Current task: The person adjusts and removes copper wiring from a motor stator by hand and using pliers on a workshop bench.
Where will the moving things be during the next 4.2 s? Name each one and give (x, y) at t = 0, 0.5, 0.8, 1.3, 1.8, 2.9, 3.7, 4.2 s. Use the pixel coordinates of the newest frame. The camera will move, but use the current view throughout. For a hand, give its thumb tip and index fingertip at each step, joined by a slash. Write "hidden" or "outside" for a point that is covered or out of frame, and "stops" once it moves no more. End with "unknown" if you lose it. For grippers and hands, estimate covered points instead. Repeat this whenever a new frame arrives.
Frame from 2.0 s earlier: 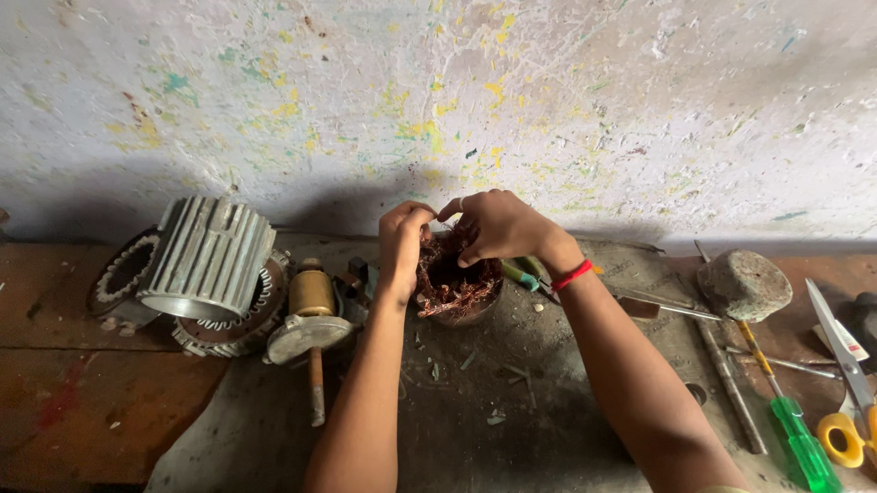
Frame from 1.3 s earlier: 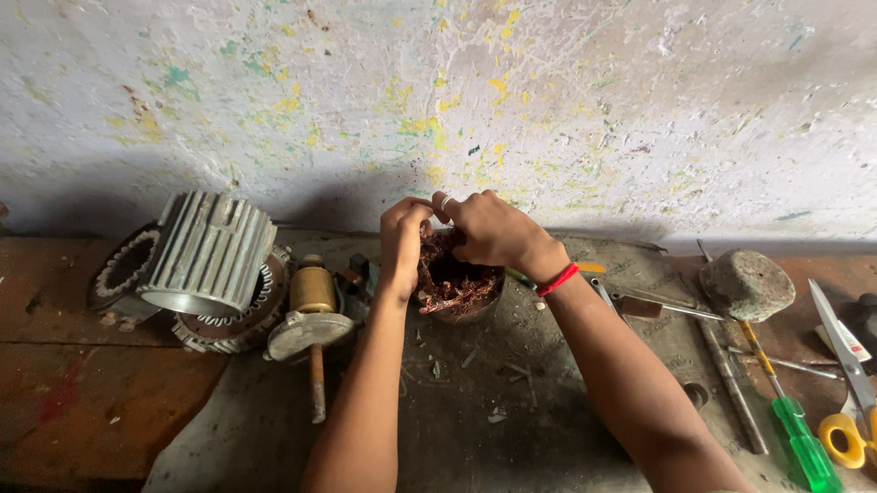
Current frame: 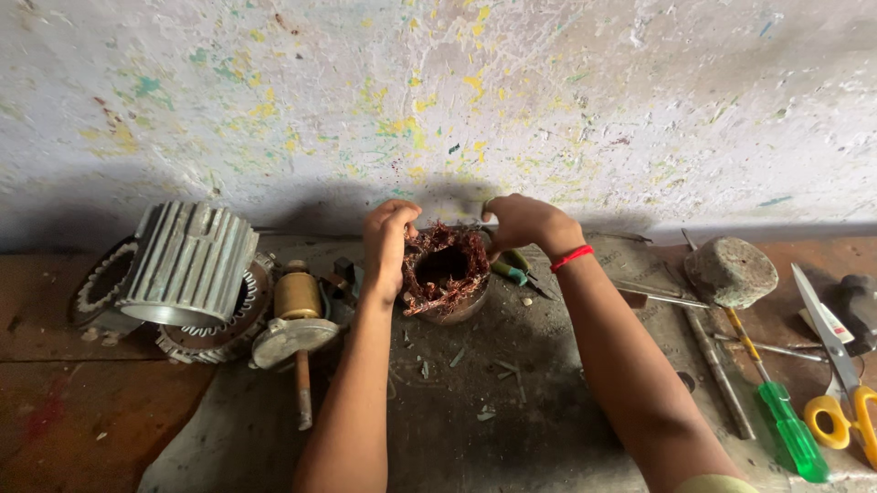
green-handled cutting pliers: (515, 270) (519, 241) (523, 243) (477, 184) (442, 199) (474, 222) (472, 195) (456, 203)
right hand: (491, 261)/(483, 221) (492, 226)/(506, 198) (494, 214)/(493, 203) (503, 163)/(474, 132) (459, 184)/(432, 133) (502, 186)/(515, 176) (500, 159)/(485, 108) (469, 178)/(446, 126)

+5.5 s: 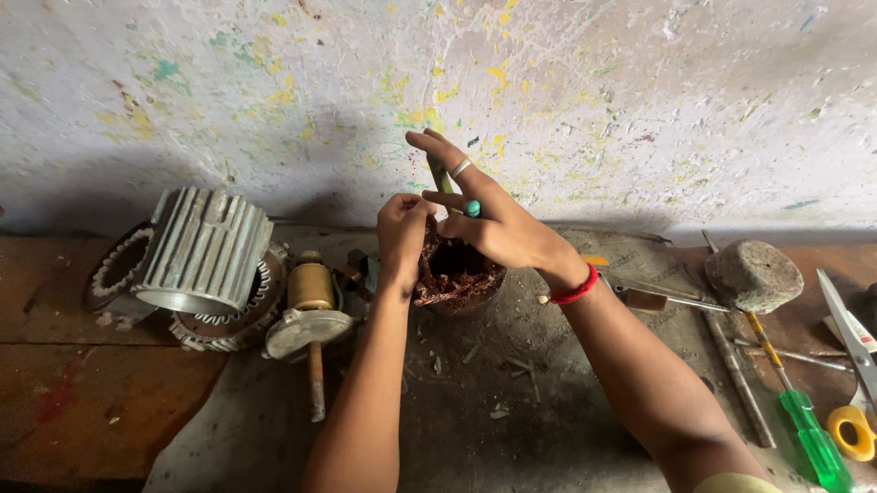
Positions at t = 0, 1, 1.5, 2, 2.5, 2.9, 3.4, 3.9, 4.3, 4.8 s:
green-handled cutting pliers: (445, 189) (498, 193) (456, 192) (442, 190) (464, 195) (440, 191) (431, 204) (483, 202) (496, 191) (412, 230)
left hand: (429, 203)/(430, 204) (437, 206)/(433, 201) (430, 208)/(431, 208) (431, 202)/(433, 199) (438, 204)/(432, 206) (425, 201)/(423, 195) (410, 211)/(419, 198) (418, 204)/(427, 205) (419, 202)/(427, 205) (429, 201)/(420, 217)
right hand: (451, 231)/(412, 136) (516, 160)/(523, 125) (469, 210)/(422, 132) (446, 219)/(409, 148) (463, 195)/(441, 128) (448, 226)/(407, 156) (434, 239)/(390, 182) (498, 186)/(494, 152) (513, 159)/(515, 122) (420, 250)/(386, 175)

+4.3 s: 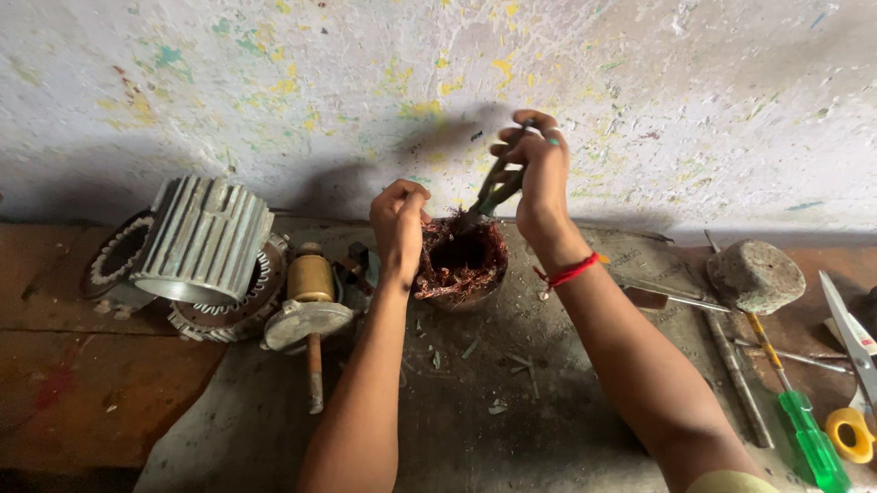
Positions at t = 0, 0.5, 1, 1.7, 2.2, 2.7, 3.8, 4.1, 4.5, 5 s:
green-handled cutting pliers: (497, 185) (413, 223) (397, 266) (501, 187) (503, 154) (549, 224) (543, 254) (535, 251) (534, 243) (541, 249)
left hand: (420, 196)/(427, 199) (430, 195)/(421, 212) (390, 191)/(413, 207) (421, 202)/(435, 203) (411, 183)/(425, 196) (424, 183)/(430, 204) (457, 207)/(432, 197) (450, 203)/(427, 206) (449, 194)/(427, 201) (463, 240)/(453, 201)
right hand: (515, 153)/(517, 116) (421, 242)/(388, 167) (392, 281)/(363, 196) (526, 162)/(532, 124) (538, 137)/(528, 64) (502, 169)/(488, 159) (480, 260)/(500, 256) (481, 244)/(477, 228) (484, 245)/(474, 211) (493, 248)/(483, 221)

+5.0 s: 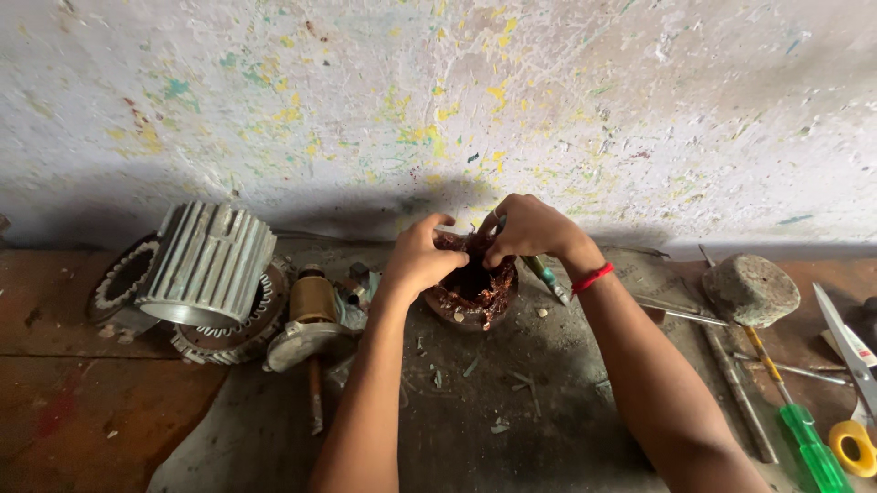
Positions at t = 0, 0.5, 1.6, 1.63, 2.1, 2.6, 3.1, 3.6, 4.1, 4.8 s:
green-handled cutting pliers: (539, 267) (523, 253) (489, 198) (489, 198) (494, 192) (495, 196) (519, 214) (499, 191) (480, 205) (515, 208)
left hand: (462, 260)/(451, 221) (453, 252)/(426, 219) (447, 224)/(445, 214) (446, 224)/(445, 214) (448, 225)/(447, 218) (451, 228)/(448, 221) (450, 243)/(447, 216) (448, 241)/(452, 224) (447, 234)/(449, 221) (448, 242)/(451, 225)
right hand: (491, 267)/(481, 240) (488, 245)/(473, 209) (497, 181)/(474, 127) (497, 182)/(473, 129) (499, 177)/(483, 122) (514, 171)/(507, 130) (557, 180)/(556, 174) (518, 180)/(501, 117) (478, 202)/(459, 145) (549, 168)/(555, 147)

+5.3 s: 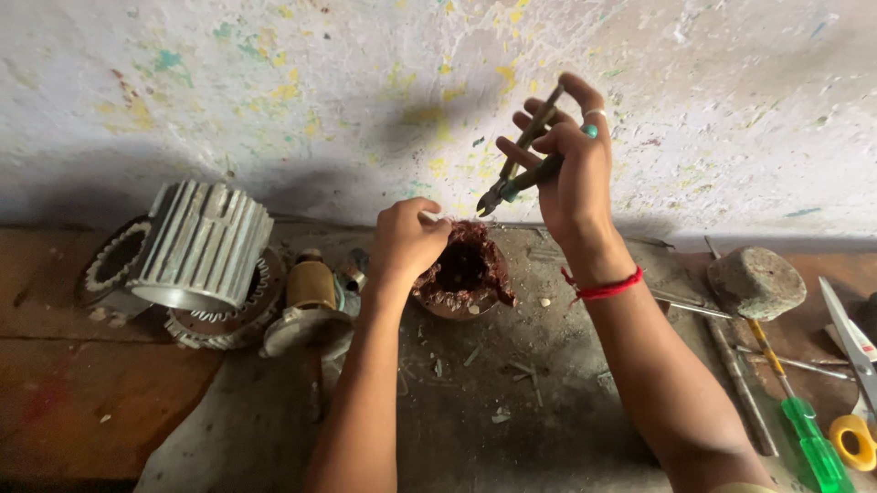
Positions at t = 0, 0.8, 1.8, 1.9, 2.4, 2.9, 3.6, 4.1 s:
green-handled cutting pliers: (521, 166) (483, 190) (486, 189) (480, 185) (482, 195) (486, 207) (483, 201) (489, 193)
left hand: (447, 223)/(440, 207) (454, 230)/(443, 212) (454, 215)/(459, 199) (459, 216)/(463, 201) (468, 204)/(471, 193) (468, 213)/(469, 198) (469, 207)/(472, 195) (471, 203)/(472, 202)
right hand: (545, 147)/(560, 81) (488, 183)/(492, 102) (509, 167)/(501, 100) (497, 177)/(483, 103) (489, 174)/(480, 143) (496, 184)/(492, 165) (485, 185)/(492, 149) (495, 172)/(497, 138)

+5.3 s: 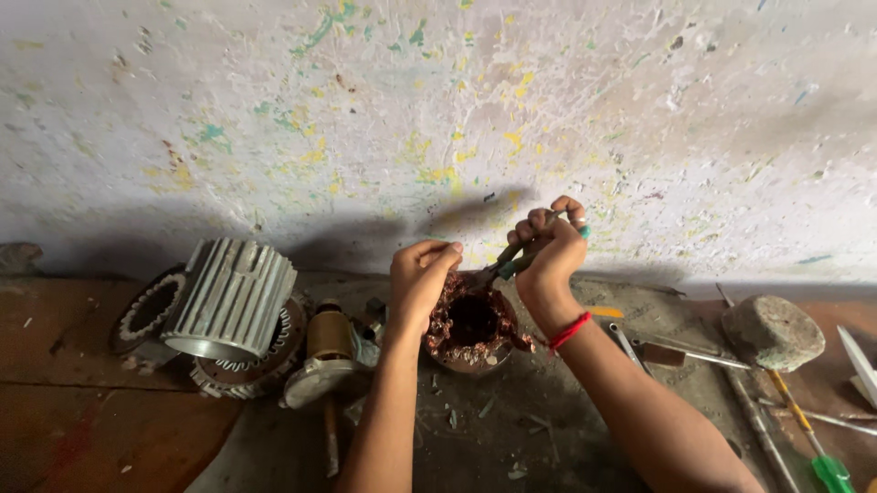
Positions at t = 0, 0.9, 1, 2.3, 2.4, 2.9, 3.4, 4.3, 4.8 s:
green-handled cutting pliers: (514, 257) (489, 248) (492, 249) (498, 246) (492, 245) (481, 247) stops
left hand: (458, 249)/(460, 249) (472, 272)/(474, 260) (472, 267)/(473, 259) (467, 258)/(470, 266) (471, 259)/(473, 263) (471, 259)/(474, 258) (469, 255)/(472, 254) (478, 267)/(475, 257) (485, 270)/(476, 258)
right hand: (545, 228)/(558, 209) (506, 233)/(494, 172) (508, 233)/(502, 176) (515, 207)/(506, 180) (513, 206)/(499, 185) (492, 203)/(471, 163) (487, 209)/(465, 163) (496, 195)/(488, 188) (497, 195)/(492, 197)

